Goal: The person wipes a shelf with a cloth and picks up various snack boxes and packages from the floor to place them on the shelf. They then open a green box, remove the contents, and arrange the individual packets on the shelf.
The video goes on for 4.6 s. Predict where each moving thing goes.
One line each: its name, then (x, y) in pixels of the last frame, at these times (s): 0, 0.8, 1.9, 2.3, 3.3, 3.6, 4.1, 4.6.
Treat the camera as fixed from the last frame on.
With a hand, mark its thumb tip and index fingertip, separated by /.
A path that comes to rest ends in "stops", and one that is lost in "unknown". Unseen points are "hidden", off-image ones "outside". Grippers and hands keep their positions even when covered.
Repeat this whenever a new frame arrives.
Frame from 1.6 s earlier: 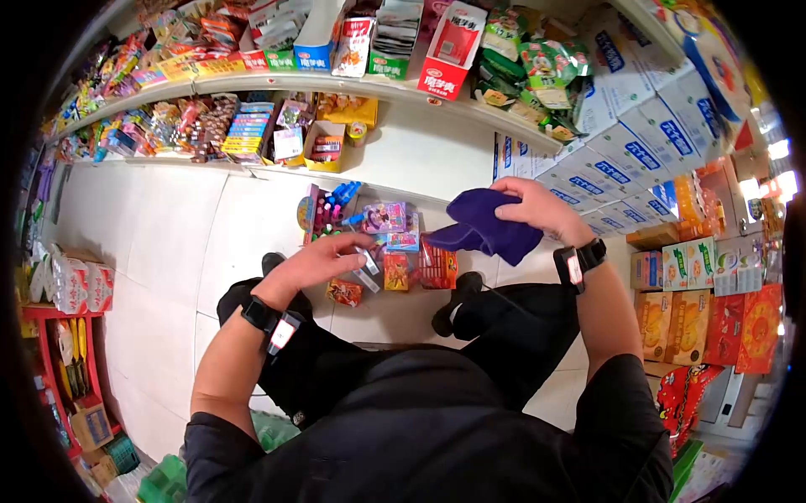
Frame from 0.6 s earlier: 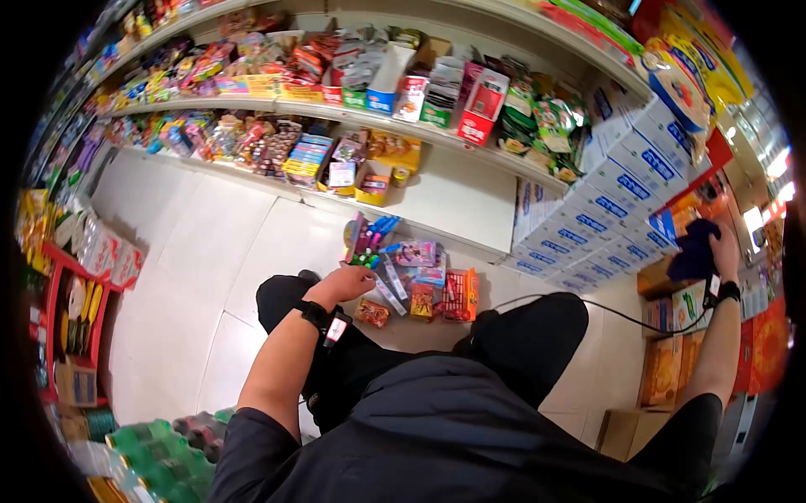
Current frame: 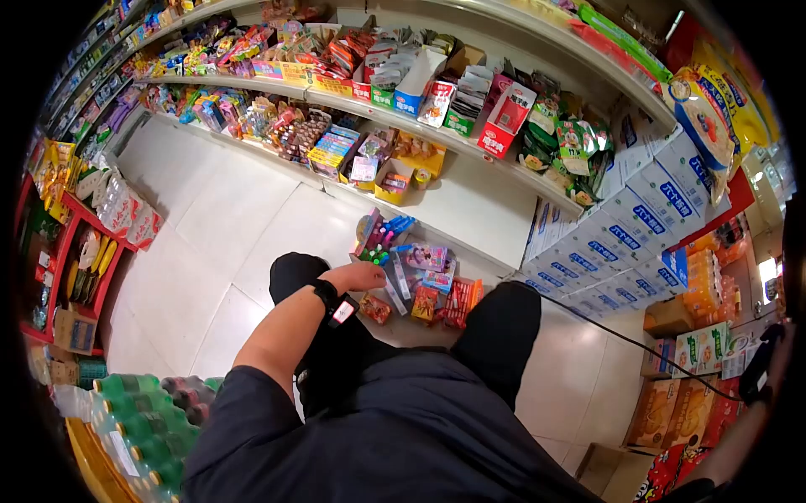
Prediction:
dark purple cloth: (763, 355) hidden (474, 253) (490, 216) (455, 217) stops
small yellow box of candy tubes: (393, 182) (393, 182) (393, 182) (393, 182) (401, 186) (430, 237) (361, 297) (348, 281)
left hand: (383, 281)/(381, 278) (568, 347)/(573, 330) (472, 253)/(475, 239) (409, 233)/(423, 233) (405, 231)/(409, 224) (408, 261)/(411, 257) (396, 286)/(399, 280) (375, 277)/(379, 269)

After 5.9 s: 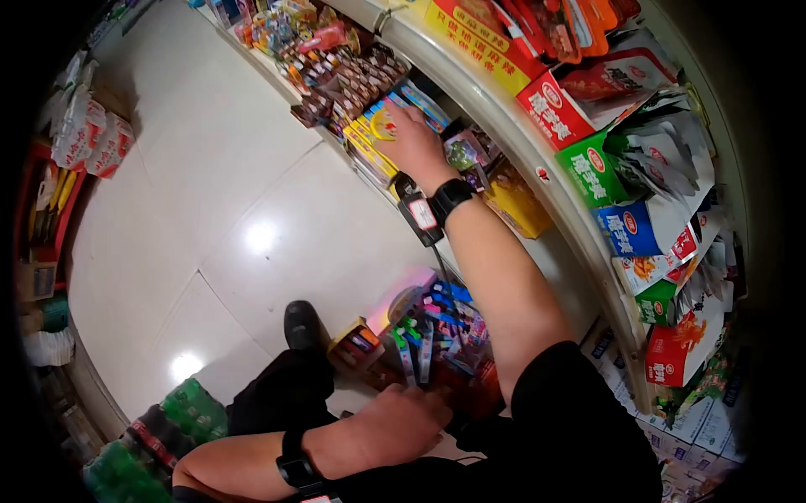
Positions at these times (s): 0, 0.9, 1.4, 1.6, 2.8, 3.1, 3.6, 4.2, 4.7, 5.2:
dark purple cloth: (521, 308) (521, 308) (521, 308) (521, 308) (521, 308) (521, 308) (521, 308) (521, 308) (521, 308) (530, 271)
large yellow display box of sweets: (516, 201) (527, 222) (501, 240) (410, 244) (314, 237) stops
dark snack box with pastel packets: (467, 153) (467, 153) (467, 153) (467, 153) (450, 175) (450, 183) (440, 202) (438, 209) (358, 280) (349, 287)
left hand: (436, 438)/(438, 417) (434, 452)/(430, 438) (432, 466)/(434, 452) (427, 468)/(429, 454) (419, 451)/(422, 433) (426, 453)/(431, 434) (363, 314)/(370, 298) (376, 215)/(386, 211) (303, 292)/(318, 280) (303, 301)/(308, 289)
right hand: (380, 139)/(393, 102) (541, 255)/(538, 246) (536, 279)/(528, 266) (468, 269)/(456, 255) (457, 197)/(457, 199) (465, 217)/(466, 215) (476, 234)/(475, 228) (477, 215)/(477, 220) (456, 263)/(457, 262) (522, 272)/(536, 254)

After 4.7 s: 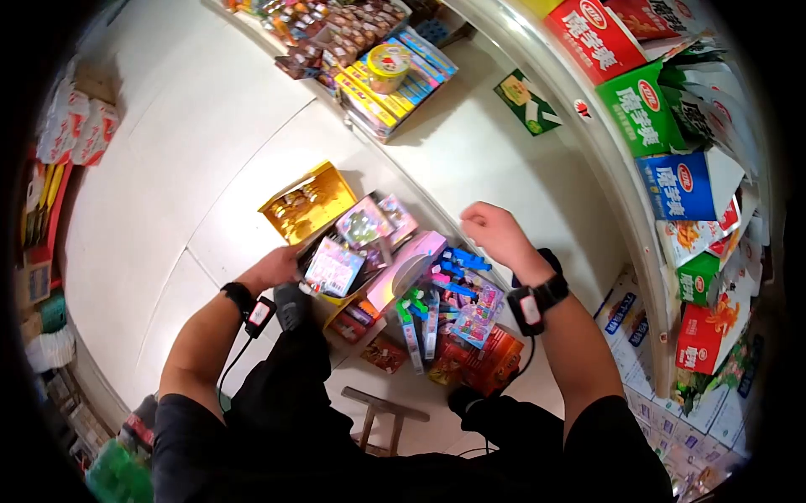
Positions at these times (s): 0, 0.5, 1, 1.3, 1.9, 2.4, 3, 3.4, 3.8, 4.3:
dark purple cloth: (547, 264) (545, 237) (491, 181) (491, 181) (491, 181) (491, 181) (518, 173) (581, 186) (531, 112) (490, 70)
green taped carton: (526, 103) (526, 103) (526, 103) (525, 91) (523, 94) (414, 230) (346, 388) (338, 346) (296, 313) (276, 304)
left hand: (295, 263)/(311, 249) (296, 273)/(301, 259) (292, 215)/(304, 206) (314, 209)/(326, 202) (337, 223)/(348, 209) (376, 311)/(366, 181) (345, 454)/(297, 358) (333, 401)/(299, 315) (284, 372)/(249, 293) (263, 367)/(228, 292)
right hand: (466, 225)/(467, 224) (536, 238)/(551, 219) (533, 159)/(544, 138) (550, 115)/(565, 100) (541, 131)/(557, 106) (477, 280)/(460, 194) (511, 185)/(518, 164) (571, 183)/(580, 182) (517, 109)/(531, 102) (475, 68)/(487, 53)

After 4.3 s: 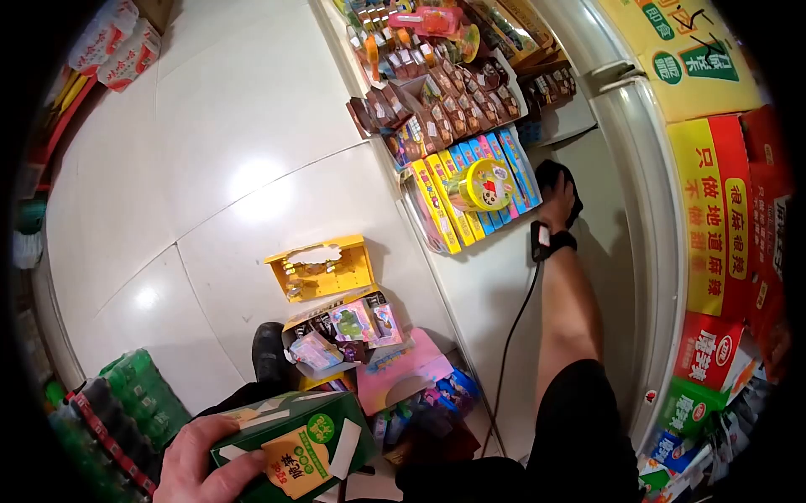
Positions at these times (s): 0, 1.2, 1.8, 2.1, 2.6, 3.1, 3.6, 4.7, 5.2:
dark purple cloth: (558, 189) (498, 352) (534, 409) (538, 400) (533, 290) (560, 365) (580, 338) (551, 182) (585, 316)
green taped carton: (292, 450) outside outside outside outside outside outside (313, 473) (350, 488)
left hand: outside/(253, 457) outside outside outside outside outside outside outside/(302, 485) outside/(353, 502)
right hand: (545, 181)/(563, 168) (491, 350)/(492, 332) (557, 420)/(559, 406) (521, 392)/(539, 382) (493, 296)/(510, 275) (548, 373)/(561, 369) (564, 320)/(576, 307) (519, 177)/(530, 152) (584, 320)/(593, 310)

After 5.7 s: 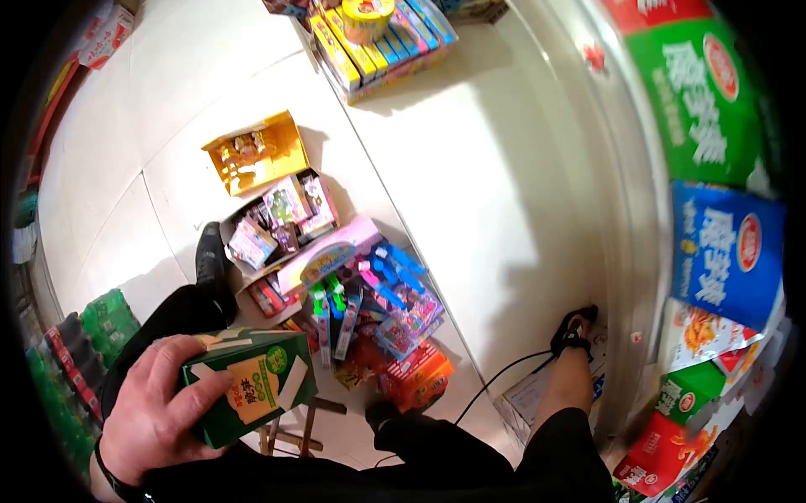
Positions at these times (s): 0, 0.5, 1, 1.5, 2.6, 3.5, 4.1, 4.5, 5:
dark purple cloth: (582, 319) (517, 125) (491, 75) (467, 125) (467, 198) (470, 161) (494, 59) (481, 63) (383, 78)
small round yellow tub: (366, 16) (366, 16) (366, 16) (366, 16) (446, 51) hidden hidden hidden (582, 160)
green taped carton: (248, 382) (173, 345) (138, 308) (142, 349) (177, 410) (148, 352) (135, 213) (133, 236) (139, 312)
display box of yellow and blue packs: (382, 44) (382, 44) (382, 44) (382, 44) (456, 96) (553, 221) stops
left hand: (230, 436)/(229, 379) (167, 420)/(159, 350) (125, 389)/(119, 311) (137, 436)/(131, 366) (180, 474)/(183, 423) (145, 424)/(144, 358) (93, 292)/(109, 204) (106, 320)/(118, 230) (128, 405)/(130, 322)
right hand: (575, 300)/(577, 294) (497, 126)/(514, 112) (444, 62)/(447, 51) (434, 115)/(454, 98) (523, 136)/(516, 138) (429, 153)/(435, 128) (469, 37)/(486, 27) (441, 39)/(458, 28) (327, 75)/(336, 50)

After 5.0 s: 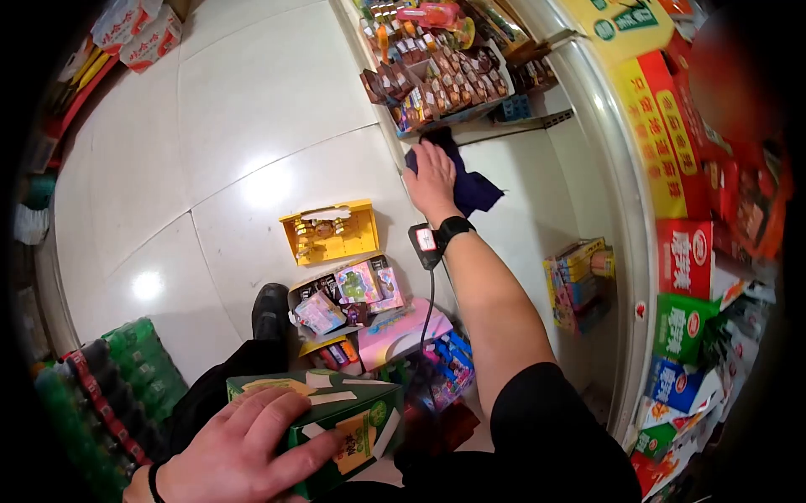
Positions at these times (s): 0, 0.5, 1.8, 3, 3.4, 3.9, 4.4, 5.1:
dark purple cloth: (453, 174) (475, 253) (516, 338) (519, 396) (518, 335) (575, 381) (584, 353) (501, 290)
green taped carton: (327, 426) (346, 466) (407, 481) (432, 464) (421, 461) (392, 446) (427, 447) (411, 463)
left hand: (314, 495)/(338, 440) outside/(357, 470) outside/(409, 479) (396, 494)/(438, 463) (385, 496)/(425, 463) (363, 482)/(390, 446) (401, 480)/(426, 445) (387, 500)/(418, 467)
right hand: (409, 166)/(418, 142) (442, 274)/(441, 247) (502, 353)/(524, 342) (520, 398)/(531, 386) (519, 357)/(527, 344) (579, 369)/(584, 369) (581, 361)/(588, 352) (487, 302)/(493, 285)

